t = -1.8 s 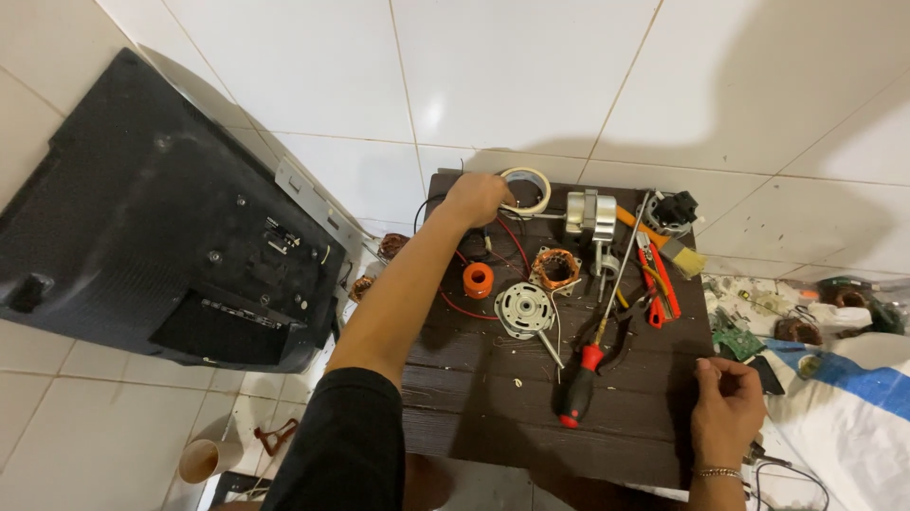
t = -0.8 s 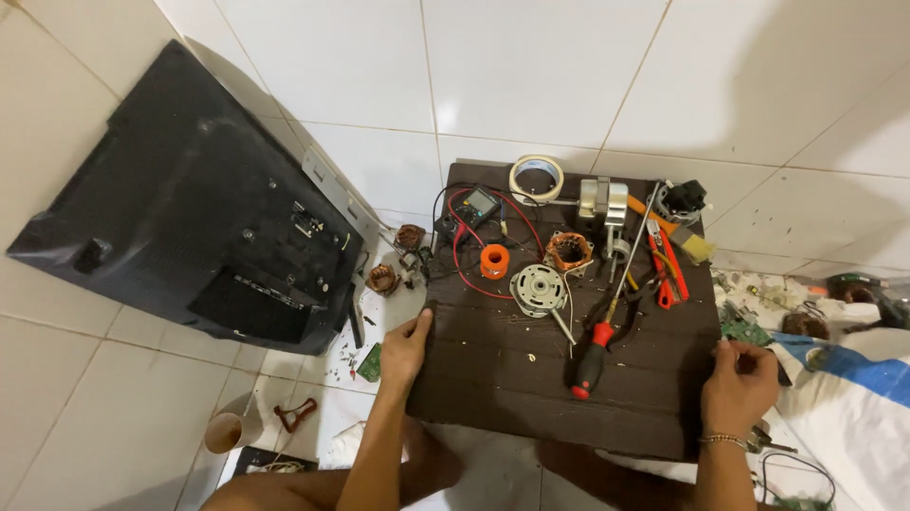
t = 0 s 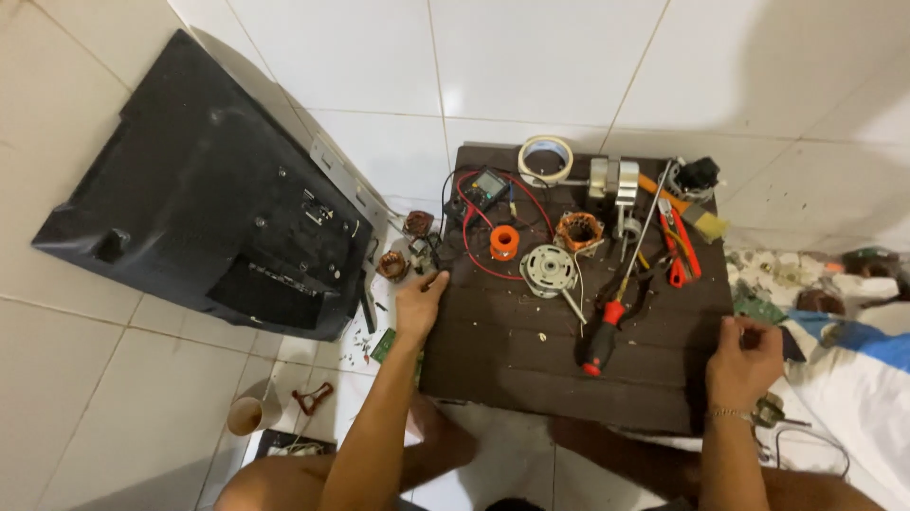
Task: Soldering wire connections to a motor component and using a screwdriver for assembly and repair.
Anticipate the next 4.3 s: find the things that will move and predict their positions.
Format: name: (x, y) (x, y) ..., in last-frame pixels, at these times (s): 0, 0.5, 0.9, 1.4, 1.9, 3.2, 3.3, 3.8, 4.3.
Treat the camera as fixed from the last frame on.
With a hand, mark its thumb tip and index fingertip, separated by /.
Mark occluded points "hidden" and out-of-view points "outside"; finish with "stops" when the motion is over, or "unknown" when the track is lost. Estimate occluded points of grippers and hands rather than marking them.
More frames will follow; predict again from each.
small piece of white tape: hidden (637, 216) (585, 135) (591, 114) (587, 122) (585, 133) (586, 133) (587, 135) (586, 146)
left hand: (445, 274)/(439, 273) (527, 219)/(535, 220) (555, 133)/(560, 141) (563, 127)/(569, 126) (575, 130)/(579, 124) (576, 134)/(582, 126) (574, 136)/(581, 128) (578, 136)/(581, 131) (581, 138)/(582, 137)
right hand: (734, 322)/(737, 326) (639, 207)/(645, 203) (589, 133)/(591, 126) (595, 114)/(599, 107) (588, 120)/(596, 113) (583, 117)/(599, 106) (583, 118)/(590, 114) (593, 117)/(590, 121) (594, 125)/(588, 134)

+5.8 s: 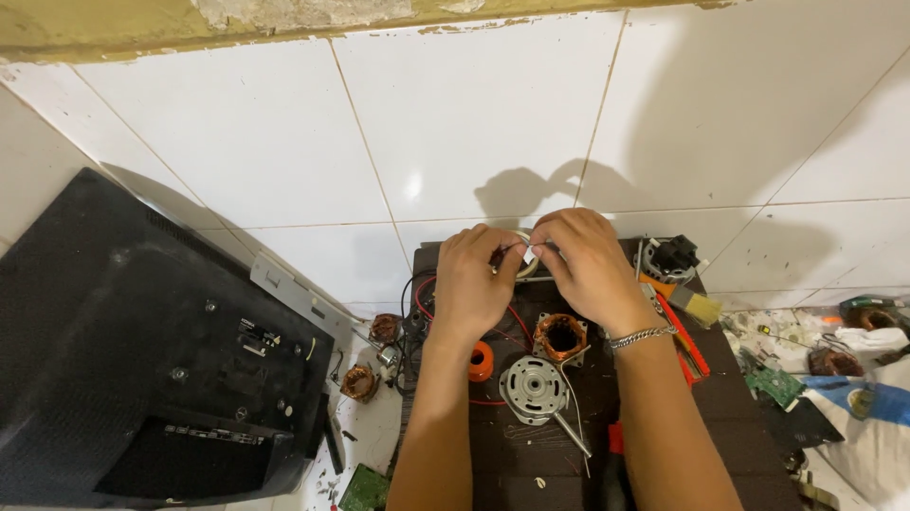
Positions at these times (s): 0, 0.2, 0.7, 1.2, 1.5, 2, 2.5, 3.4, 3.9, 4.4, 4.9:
small piece of white tape: (529, 253) (530, 254) (529, 251) (535, 249) (535, 250) (533, 247) (532, 247) (528, 250) (535, 236) (534, 241) (543, 239)
right hand: (537, 248)/(534, 248) (537, 247)/(535, 246) (538, 246)/(537, 245) (538, 254)/(532, 236) (539, 255)/(534, 232) (542, 253)/(545, 215) (542, 242)/(539, 237) (537, 245)/(540, 244) (532, 245)/(548, 215) (539, 248)/(549, 216) (544, 244)/(557, 211)

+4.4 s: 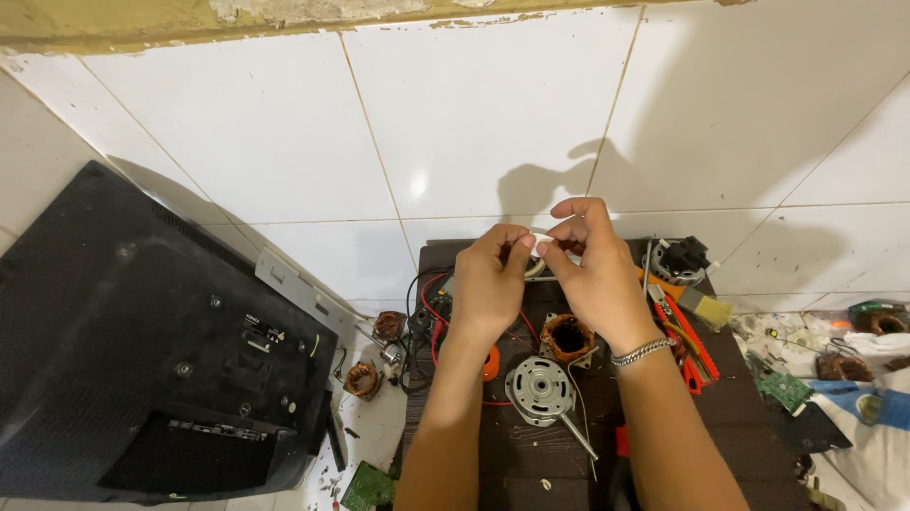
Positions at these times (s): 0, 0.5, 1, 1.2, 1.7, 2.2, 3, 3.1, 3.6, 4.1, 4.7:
small piece of white tape: (540, 241) (550, 239) (542, 241) (540, 242) (520, 234) (529, 234) (536, 235) (535, 235) (527, 234) (534, 234) (533, 240)
left hand: (528, 240)/(533, 243) (534, 236)/(540, 240) (534, 242)/(531, 241) (530, 241)/(533, 243) (505, 231)/(512, 233) (516, 223)/(534, 223) (530, 233)/(542, 236) (529, 232)/(542, 236) (519, 227)/(530, 229) (531, 233)/(542, 224) (525, 233)/(540, 235)
right hand: (546, 249)/(557, 216) (551, 244)/(564, 212) (549, 251)/(556, 216) (545, 252)/(554, 217) (558, 240)/(567, 223) (537, 249)/(528, 262) (537, 250)/(522, 266) (539, 251)/(526, 264) (537, 255)/(533, 247) (545, 245)/(538, 246) (533, 252)/(530, 253)

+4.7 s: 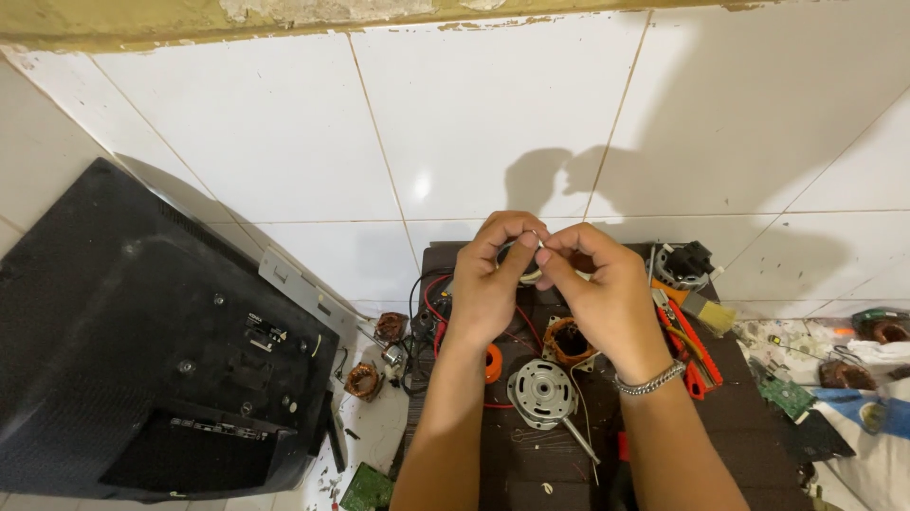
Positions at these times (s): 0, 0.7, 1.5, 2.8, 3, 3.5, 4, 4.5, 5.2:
small piece of white tape: (539, 241) (549, 233) (562, 222) (582, 345) (570, 333) (579, 336) (586, 349) stops
small component with thin wire leads: (540, 247) (560, 257) (587, 272) hidden hidden hidden hidden hidden hidden
left hand: (531, 234)/(545, 237) (548, 229)/(561, 227) (555, 209)/(567, 209) (574, 348)/(572, 347) (556, 337)/(552, 332) (570, 348)/(570, 342) (580, 357)/(576, 352) (591, 361)/(578, 351) (582, 347)/(575, 348)
right hand: (538, 254)/(536, 254) (592, 294)/(582, 274) (625, 337)/(591, 333) (595, 349)/(594, 345) (594, 356)/(593, 341) (590, 349)/(593, 339) (590, 348)/(593, 344) (591, 340)/(595, 344) (581, 396)/(591, 400)

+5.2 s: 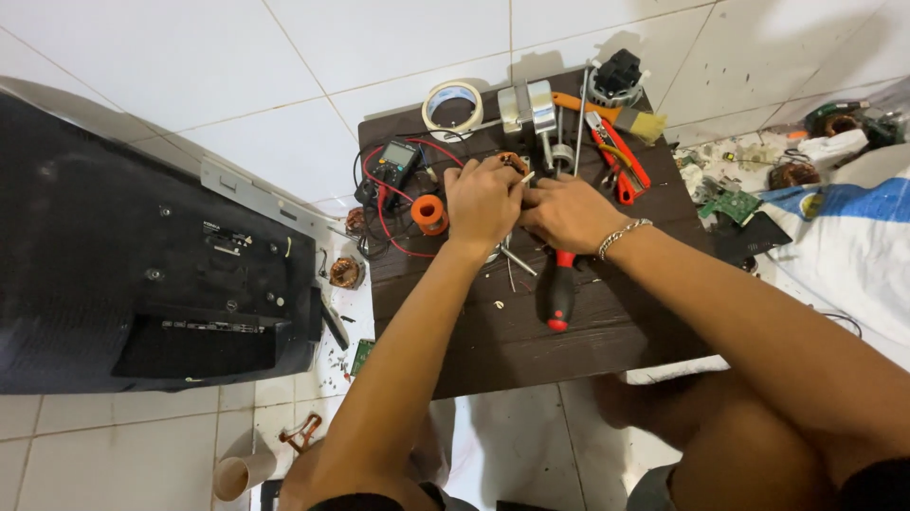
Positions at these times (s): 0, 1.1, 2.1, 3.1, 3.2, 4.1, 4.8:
right hand: (527, 226)/(537, 227) (531, 215)/(533, 207) (541, 200)/(526, 192) (531, 177)/(535, 172) (530, 177)/(535, 172) (529, 183)/(534, 179) (528, 181)/(532, 181)

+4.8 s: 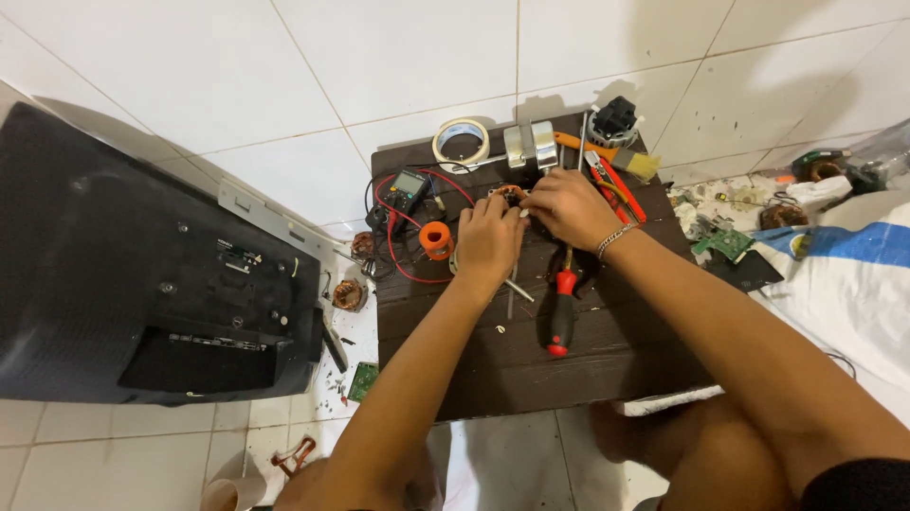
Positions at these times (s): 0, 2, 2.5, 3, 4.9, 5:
left hand: (522, 220)/(513, 218) (519, 210)/(515, 212) (517, 209)/(514, 212) (514, 210)/(513, 217) (518, 217)/(524, 198) (510, 209)/(514, 207)

